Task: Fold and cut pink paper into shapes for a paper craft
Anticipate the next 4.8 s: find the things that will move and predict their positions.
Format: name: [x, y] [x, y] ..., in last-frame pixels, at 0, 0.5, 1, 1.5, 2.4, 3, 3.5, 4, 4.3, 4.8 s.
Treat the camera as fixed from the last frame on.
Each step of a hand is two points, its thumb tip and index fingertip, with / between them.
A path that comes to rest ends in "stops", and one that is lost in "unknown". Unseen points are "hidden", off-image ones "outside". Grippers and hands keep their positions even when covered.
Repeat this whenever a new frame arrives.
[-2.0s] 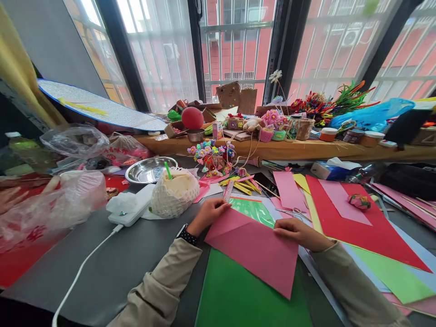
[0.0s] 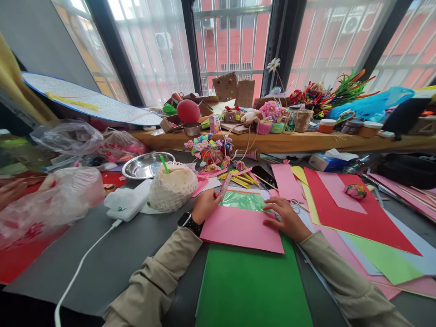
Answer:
folded pink paper sheet: [243, 229] [243, 229] [246, 225] [253, 223] [241, 252] [241, 253] [243, 253] [249, 256] stops
small patterned plastic ruler: [225, 186] [256, 216] [277, 207] [301, 188] [266, 206] [251, 221] [260, 208] stops
left hand: [221, 195]/[217, 200] [244, 215]/[244, 223] [255, 246]/[259, 237] [238, 193]/[244, 199] [233, 225]/[227, 231] [233, 224]/[228, 231] [234, 226]/[227, 232] [236, 231]/[229, 237] [234, 229]/[228, 236] [233, 229]/[228, 236]
right hand: [264, 221]/[263, 211] [270, 214]/[263, 201] [276, 206]/[270, 202] [296, 193]/[290, 189] [272, 208]/[269, 206] [259, 224]/[255, 223] [265, 211]/[267, 215] [266, 212]/[266, 216] [266, 213]/[265, 215] [263, 216]/[264, 217]

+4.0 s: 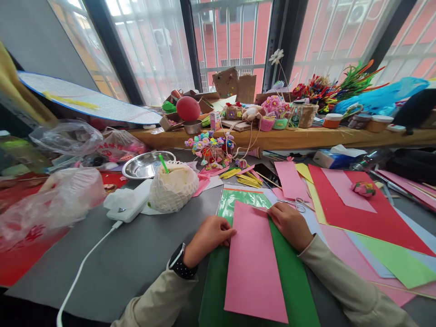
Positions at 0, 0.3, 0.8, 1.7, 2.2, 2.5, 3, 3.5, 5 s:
folded pink paper sheet: [253, 260] [251, 259] [251, 259] [252, 263] [247, 253] [246, 255] [246, 254] [245, 253] hidden
small patterned plastic ruler: [264, 211] [265, 211] [263, 212] [264, 212] [272, 207] [263, 207] [261, 206] [268, 214] [310, 310]
left hand: [239, 232]/[232, 238] [236, 230]/[230, 237] [235, 230]/[230, 237] [265, 253]/[257, 216] [258, 244]/[249, 212] [259, 240]/[249, 208] [259, 241]/[250, 207] [258, 234]/[249, 205] unknown
right hand: [270, 212]/[269, 215] [270, 213]/[268, 215] [266, 216]/[267, 216] [267, 216]/[268, 218] [274, 207]/[275, 210] [267, 209]/[263, 207] [264, 208]/[263, 208] [265, 218]/[261, 215] outside/[283, 319]

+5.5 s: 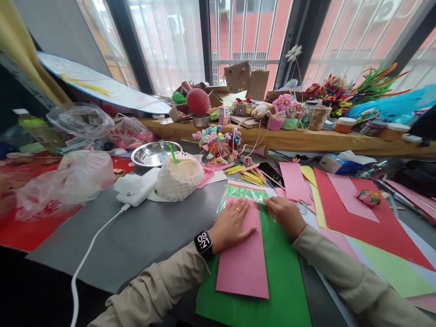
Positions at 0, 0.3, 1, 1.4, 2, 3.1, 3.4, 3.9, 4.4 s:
folded pink paper sheet: [243, 248] [242, 248] [242, 247] [242, 247] [242, 247] [242, 247] [242, 246] [242, 243] [251, 251]
small patterned plastic ruler: [266, 203] [264, 209] [294, 264] [300, 292] [266, 206] [296, 281] [302, 295] [300, 202] [325, 232]
right hand: [268, 205]/[264, 202] [267, 213]/[264, 212] [285, 278]/[271, 265] [297, 305]/[278, 298] [269, 209]/[264, 208] [291, 300]/[272, 284] [299, 308]/[278, 297] [306, 212]/[296, 200] [260, 212]/[261, 209]

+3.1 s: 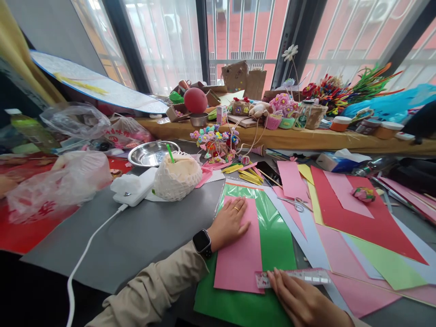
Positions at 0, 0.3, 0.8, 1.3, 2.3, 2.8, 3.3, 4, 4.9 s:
folded pink paper sheet: [240, 245] [239, 245] [240, 242] [249, 249] [255, 220] [256, 201] [257, 197] [254, 234] [260, 241]
small patterned plastic ruler: [293, 277] [299, 291] [296, 199] [320, 228] [320, 228] [320, 228] [320, 228] [285, 205] [281, 196]
left hand: [250, 222]/[249, 203] [250, 222]/[249, 203] [229, 202]/[230, 186] [235, 210]/[230, 198] [243, 202]/[241, 204] [243, 198]/[240, 201] [238, 191]/[237, 196] [234, 198]/[227, 204] [233, 212]/[234, 206]
right hand: [288, 296]/[269, 281] [296, 304]/[275, 294] [302, 209]/[293, 198] [258, 210]/[259, 207] [274, 198]/[274, 203] [272, 200]/[270, 202] [270, 201]/[268, 204] [282, 205]/[281, 205] [283, 200]/[279, 197]

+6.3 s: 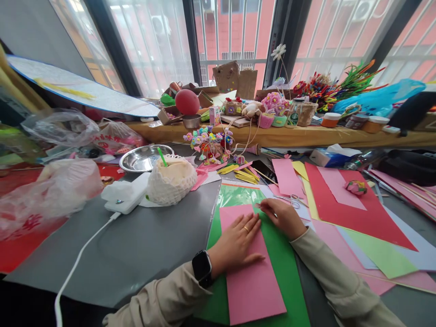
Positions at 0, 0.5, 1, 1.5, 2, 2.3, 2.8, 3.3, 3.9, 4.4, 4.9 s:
folded pink paper sheet: [249, 265] [250, 266] [250, 266] [249, 264] [249, 264] [248, 263] [249, 263] [247, 260] [234, 235] [235, 233] [232, 226]
small patterned plastic ruler: [264, 207] [259, 214] [257, 211] [257, 205] [256, 205] [256, 206] [258, 205] [255, 209] stops
left hand: [266, 261]/[263, 223] [265, 260]/[265, 227] [264, 260]/[266, 227] [259, 242]/[250, 211] [259, 242]/[250, 211] [259, 240]/[248, 210] [260, 240]/[251, 211] [259, 235]/[250, 207] [249, 213]/[248, 196] [247, 212]/[250, 199] [245, 207]/[250, 195]
right hand: [263, 208]/[260, 207] [260, 216]/[257, 216] [258, 214]/[256, 214] [259, 206]/[256, 206] [258, 206]/[255, 206] [259, 208]/[257, 209] [261, 205]/[257, 205] [259, 211]/[255, 211] stops

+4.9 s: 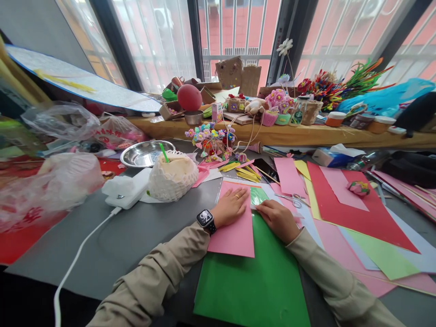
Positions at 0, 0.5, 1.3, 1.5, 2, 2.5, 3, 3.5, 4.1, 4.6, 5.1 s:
folded pink paper sheet: [233, 223] [233, 224] [232, 224] [233, 225] [234, 226] [233, 226] [233, 225] [233, 242] stops
small patterned plastic ruler: [255, 207] [256, 212] [280, 230] [281, 236] [281, 230] [281, 246] [280, 247] [258, 195] [257, 205] [282, 250] [288, 283]
right hand: [258, 210]/[255, 211] [258, 213]/[257, 217] [260, 231]/[258, 231] [263, 236]/[259, 235] [262, 232]/[257, 229] [266, 257]/[257, 250] [270, 254]/[262, 255] [258, 197]/[256, 198] [258, 206]/[258, 208] [261, 253]/[257, 250] [271, 301]/[258, 292]

